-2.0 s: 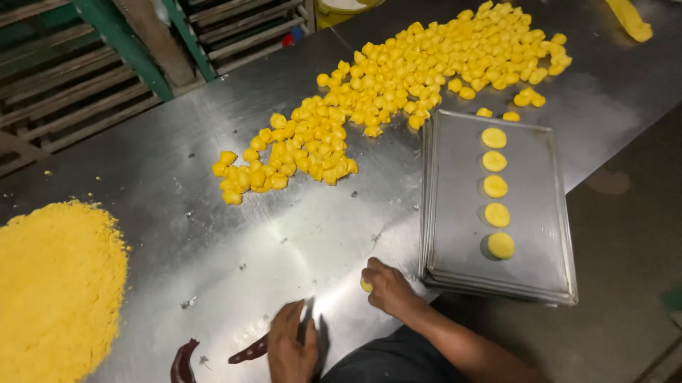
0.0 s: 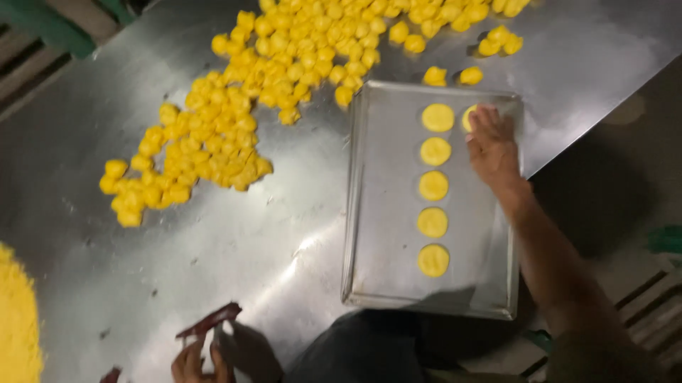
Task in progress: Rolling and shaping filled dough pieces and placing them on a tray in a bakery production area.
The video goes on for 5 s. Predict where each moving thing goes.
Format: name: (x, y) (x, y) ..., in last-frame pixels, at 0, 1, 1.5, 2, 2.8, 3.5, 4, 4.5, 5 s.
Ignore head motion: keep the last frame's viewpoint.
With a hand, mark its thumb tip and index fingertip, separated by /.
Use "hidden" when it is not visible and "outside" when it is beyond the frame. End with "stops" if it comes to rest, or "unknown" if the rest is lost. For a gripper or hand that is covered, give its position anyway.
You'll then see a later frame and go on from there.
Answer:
long dark filling rope: (111, 376) (125, 345) (198, 329) (215, 284) (204, 278) (184, 303) (180, 313) (173, 311) (156, 327)
short dark filling strip: (209, 321) outside (154, 371) hidden hidden hidden hidden hidden hidden
left hand: (214, 343)/(200, 335) outside outside/(175, 350) (172, 266)/(147, 247) (198, 287)/(175, 271) (137, 285)/(132, 284) (123, 251)/(107, 244) outside/(140, 371) (246, 353)/(227, 329)
right hand: (468, 135)/(472, 115) (137, 378)/(128, 364) (209, 365)/(198, 341) (176, 263)/(176, 234) (210, 270)/(200, 237) (241, 304)/(242, 289) (249, 304)/(250, 290) (243, 283)/(241, 273) (265, 333)/(250, 322)

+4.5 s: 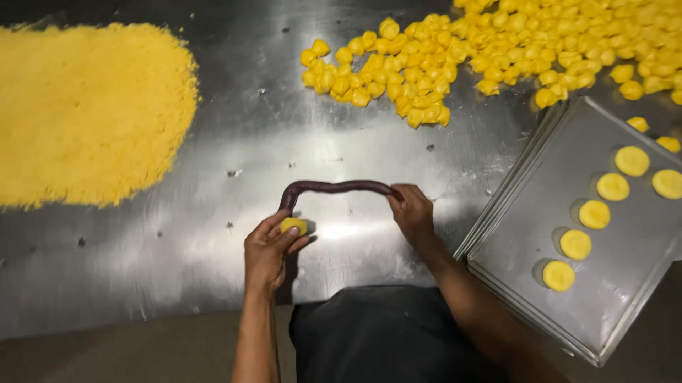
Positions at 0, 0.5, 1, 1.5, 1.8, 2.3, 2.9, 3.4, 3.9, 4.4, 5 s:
long dark filling rope: (320, 186) (305, 189) (305, 189) (305, 189) (305, 189) (305, 189) (305, 189) (305, 189) (305, 189) (316, 182) (313, 184)
yellow dough piece: (293, 227) (390, 230) (415, 245) (401, 245) (386, 244) (404, 252) (425, 261) (644, 135) (630, 120) (615, 134) (615, 134)
yellow dough piece: hidden hidden hidden hidden hidden hidden hidden (368, 187) (341, 213) (303, 251) (331, 209)
left hand: (295, 226)/(293, 213) (399, 247)/(384, 221) (416, 246)/(409, 234) (392, 254)/(396, 235) (358, 272)/(364, 226) (313, 233)/(319, 215) (337, 73)/(331, 64) (370, 189)/(365, 185) (338, 209)/(332, 198) (306, 250)/(306, 237) (339, 226)/(333, 204)
right hand: (388, 197)/(392, 188) (420, 242)/(407, 226) (419, 252)/(411, 234) (398, 250)/(397, 236) (393, 249)/(392, 243) (401, 213)/(434, 194) (436, 262)/(443, 250) (624, 150)/(639, 133) (580, 142)/(610, 121) (381, 194)/(390, 178) (395, 198)/(393, 194)

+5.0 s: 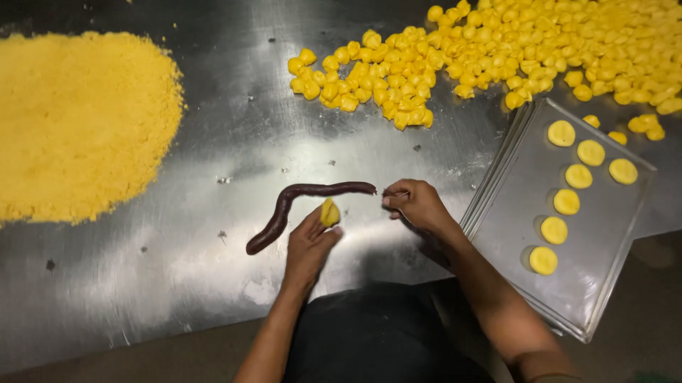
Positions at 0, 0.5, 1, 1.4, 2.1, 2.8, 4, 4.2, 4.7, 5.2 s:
yellow dough piece: (329, 214) (421, 227) (409, 222) hidden hidden (560, 216) (616, 180) stops
yellow dough piece: hidden hidden hidden hidden hidden (361, 90) (272, 232) (262, 236) (301, 216) (425, 206)
left hand: (339, 228)/(330, 208) (431, 233)/(423, 215) (407, 234)/(403, 222) (396, 254)/(399, 215) (341, 220)/(345, 208) (338, 100)/(336, 94) (268, 237)/(269, 226) (266, 240)/(267, 228) (308, 216)/(308, 211) (421, 227)/(409, 198)
right hand: (388, 198)/(385, 194) (427, 227)/(418, 214) (408, 227)/(403, 212) (406, 242)/(407, 235) (395, 207)/(419, 187) (573, 222)/(570, 208) (365, 192)/(368, 171) (361, 191)/(366, 174) (368, 189)/(367, 184) (419, 206)/(415, 195)

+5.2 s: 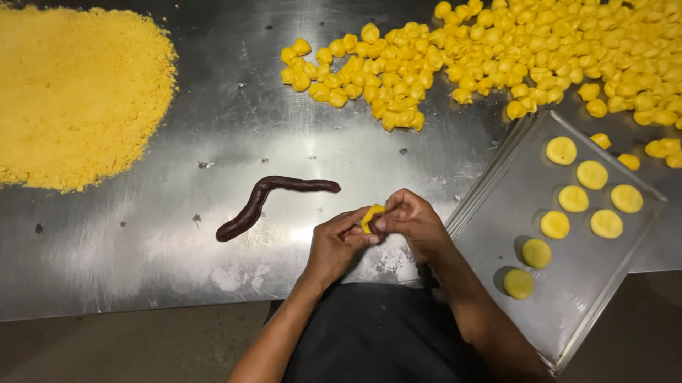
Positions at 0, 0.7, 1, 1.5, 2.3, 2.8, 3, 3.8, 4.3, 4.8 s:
yellow dough piece: (372, 218) (354, 221) (354, 222) (380, 232) (377, 253) (537, 193) (537, 171) (554, 171) stops
yellow dough piece: hidden hidden hidden hidden hidden (372, 101) (339, 177) (223, 212) (246, 237) (356, 208)
left hand: (377, 238)/(372, 206) (358, 234)/(355, 216) (348, 240)/(348, 212) (285, 228)/(296, 199) (350, 102)/(349, 93) (366, 107)/(361, 101) (332, 175)/(329, 169) (226, 217)/(220, 197) (253, 236)/(253, 224) (362, 231)/(356, 201)
right hand: (380, 216)/(380, 204) (367, 222)/(357, 210) (355, 232)/(349, 215) (379, 218)/(386, 217) (376, 251)/(388, 236) (540, 197)/(553, 184) (539, 176)/(552, 161) (335, 191)/(341, 172) (344, 191)/(341, 186) (375, 222)/(370, 207)

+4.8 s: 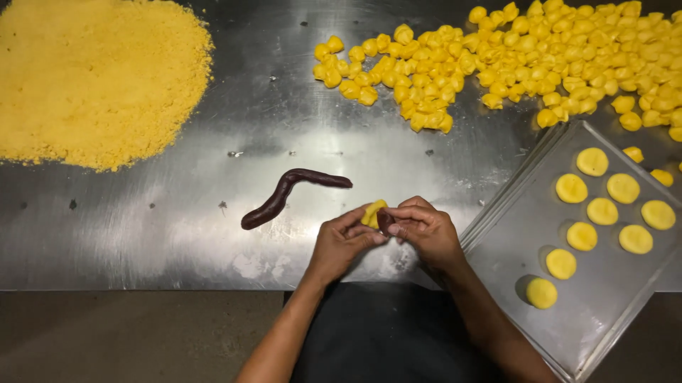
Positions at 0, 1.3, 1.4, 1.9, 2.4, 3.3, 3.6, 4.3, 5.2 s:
yellow dough piece: (373, 214) (358, 230) (362, 235) (372, 236) (461, 246) (637, 265) (623, 254) stops
yellow dough piece: hidden hidden hidden hidden hidden (367, 159) (295, 203) (269, 231) (408, 229)
left hand: (379, 237)/(373, 207) (343, 251)/(355, 211) (329, 247)/(344, 211) (293, 227)/(307, 206) (354, 129)/(359, 121) (359, 152)/(363, 152) (299, 209)/(291, 196) (269, 227)/(272, 219) (413, 228)/(410, 219)
right hand: (392, 229)/(387, 213) (366, 235)/(365, 229) (368, 236)/(369, 233) (371, 207)/(390, 193) (375, 201)/(402, 188) (620, 271)/(634, 261) (587, 243)/(589, 237) (338, 190)/(339, 182) (416, 228)/(411, 219)

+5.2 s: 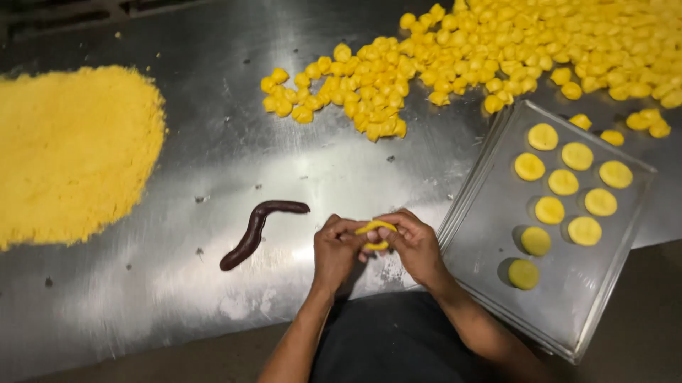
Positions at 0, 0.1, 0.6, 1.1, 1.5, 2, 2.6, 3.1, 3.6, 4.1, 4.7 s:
long dark filling rope: (258, 217) (258, 217) (258, 217) (258, 217) (258, 217) (258, 217) (258, 217) (258, 217) (264, 199) (256, 208) (256, 208)
yellow dough piece: (375, 234) (363, 223) (365, 227) (374, 234) (367, 242) (383, 260) (522, 190) stops
yellow dough piece: hidden hidden hidden hidden hidden hidden (340, 171) (264, 218) (214, 250) (257, 216) (356, 223)
left hand: (375, 233)/(372, 224) (362, 227)/(362, 224) (355, 251)/(360, 222) (284, 236)/(293, 213) (271, 227)/(281, 213) (392, 130)/(394, 123) (334, 174)/(331, 165) (267, 222)/(255, 208) (216, 255)/(211, 235) (268, 232)/(261, 210) (358, 225)/(352, 215)
right hand: (380, 233)/(375, 224) (373, 240)/(368, 220) (358, 243)/(358, 225) (370, 229)/(374, 223) (356, 198)/(382, 174) (386, 258)/(392, 246) (524, 199)/(532, 184) (490, 193)/(493, 180) (297, 198)/(299, 183) (305, 214)/(304, 207) (364, 223)/(361, 213)

